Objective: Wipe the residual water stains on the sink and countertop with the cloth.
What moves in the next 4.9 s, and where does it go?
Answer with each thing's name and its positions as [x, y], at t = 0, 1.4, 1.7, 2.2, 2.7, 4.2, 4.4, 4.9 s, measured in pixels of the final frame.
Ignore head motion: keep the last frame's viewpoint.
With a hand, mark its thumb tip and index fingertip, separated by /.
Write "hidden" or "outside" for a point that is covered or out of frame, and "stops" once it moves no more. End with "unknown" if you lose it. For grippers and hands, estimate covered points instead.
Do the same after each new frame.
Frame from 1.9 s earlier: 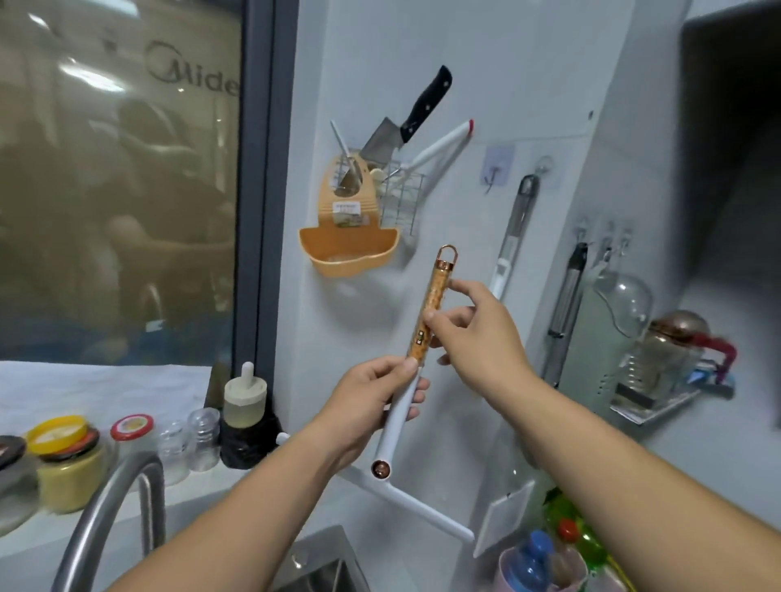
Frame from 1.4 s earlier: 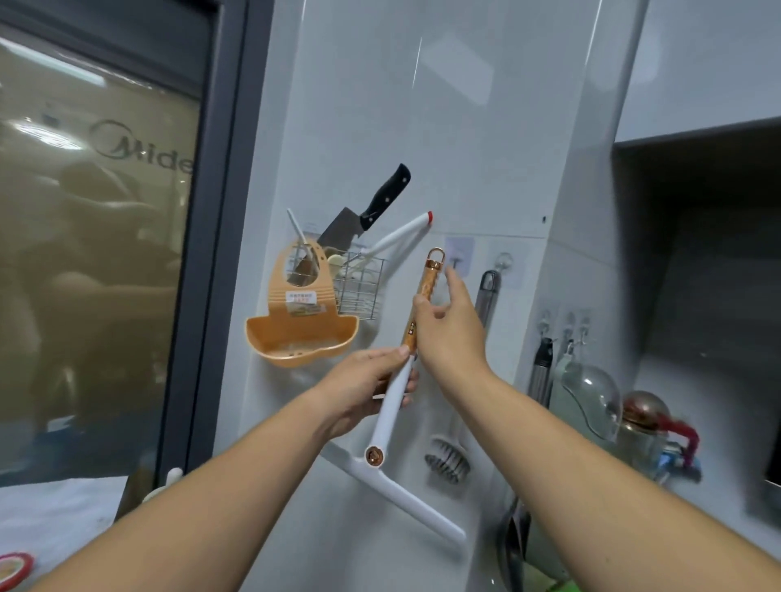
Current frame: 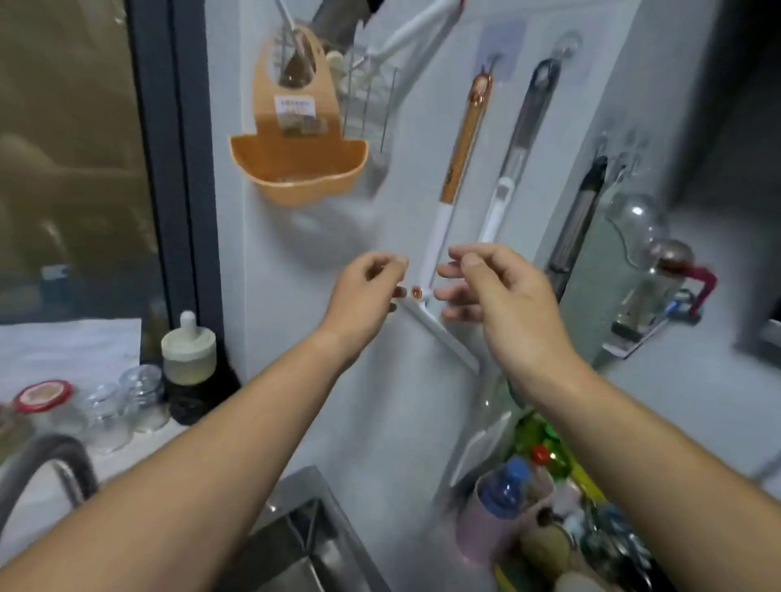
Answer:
green and pink cloth: hidden outside [347, 562] outside outside outside outside outside
left hand: [404, 261]/[406, 273] outside outside outside outside outside outside outside
right hand: [468, 257]/[447, 255] outside/[363, 555] [339, 532]/[332, 503] [351, 566]/[344, 533] outside outside outside outside

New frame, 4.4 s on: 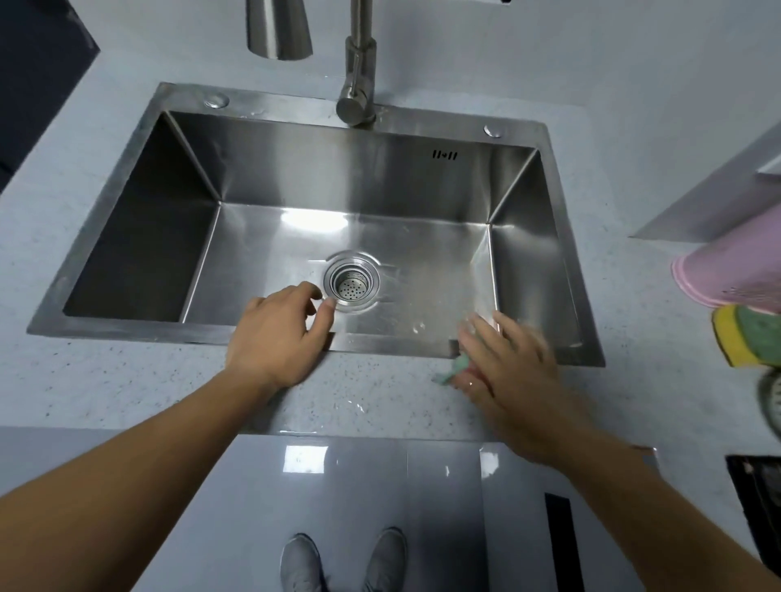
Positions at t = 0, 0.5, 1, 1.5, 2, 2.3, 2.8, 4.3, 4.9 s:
green and pink cloth: [459, 367] [334, 383] [27, 343] [119, 177] [104, 148] [96, 132] [82, 105] [229, 130] hidden
left hand: [329, 298]/[322, 301] [215, 264]/[225, 258] outside outside outside/[24, 167] outside [7, 95]/[29, 97] [120, 72]/[142, 82] [107, 143]/[126, 152]
right hand: [460, 365]/[459, 321] [316, 408]/[322, 344] outside/[34, 311] [112, 178]/[126, 184] [130, 153]/[146, 186] [26, 185]/[47, 190] [67, 85]/[83, 62] [216, 126]/[214, 139] [228, 179]/[211, 209]

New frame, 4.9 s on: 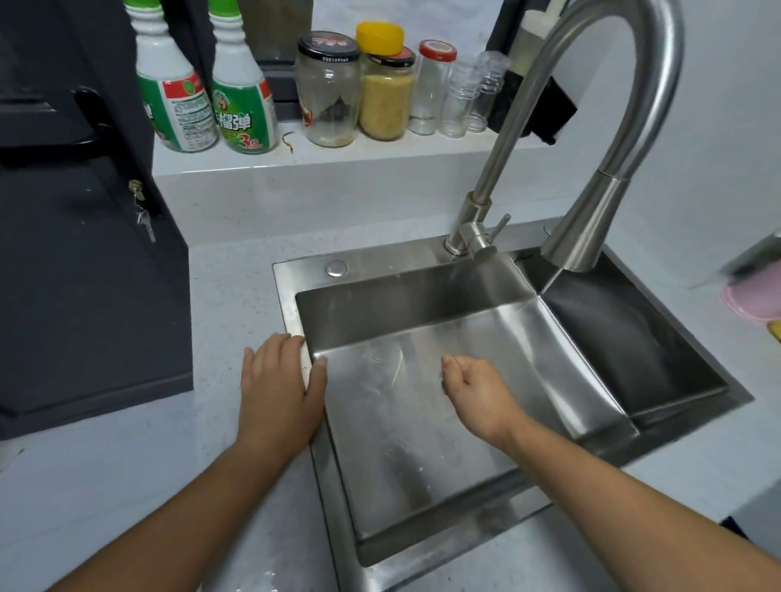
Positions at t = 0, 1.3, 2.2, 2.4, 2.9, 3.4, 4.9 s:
green and pink cloth: hidden [516, 214] [519, 213] [563, 203] [637, 274] [657, 345] [771, 340]
left hand: [317, 358]/[308, 355] [529, 256]/[494, 236] [528, 231]/[499, 229] [517, 221]/[498, 224] [582, 267]/[551, 267] [633, 393]/[616, 395] [755, 336]/[747, 337]
right hand: [446, 354]/[454, 390] [525, 198]/[508, 201] [527, 224]/[507, 221] [564, 208]/[556, 203] [626, 268]/[629, 272] [631, 333]/[650, 362] outside/[776, 334]

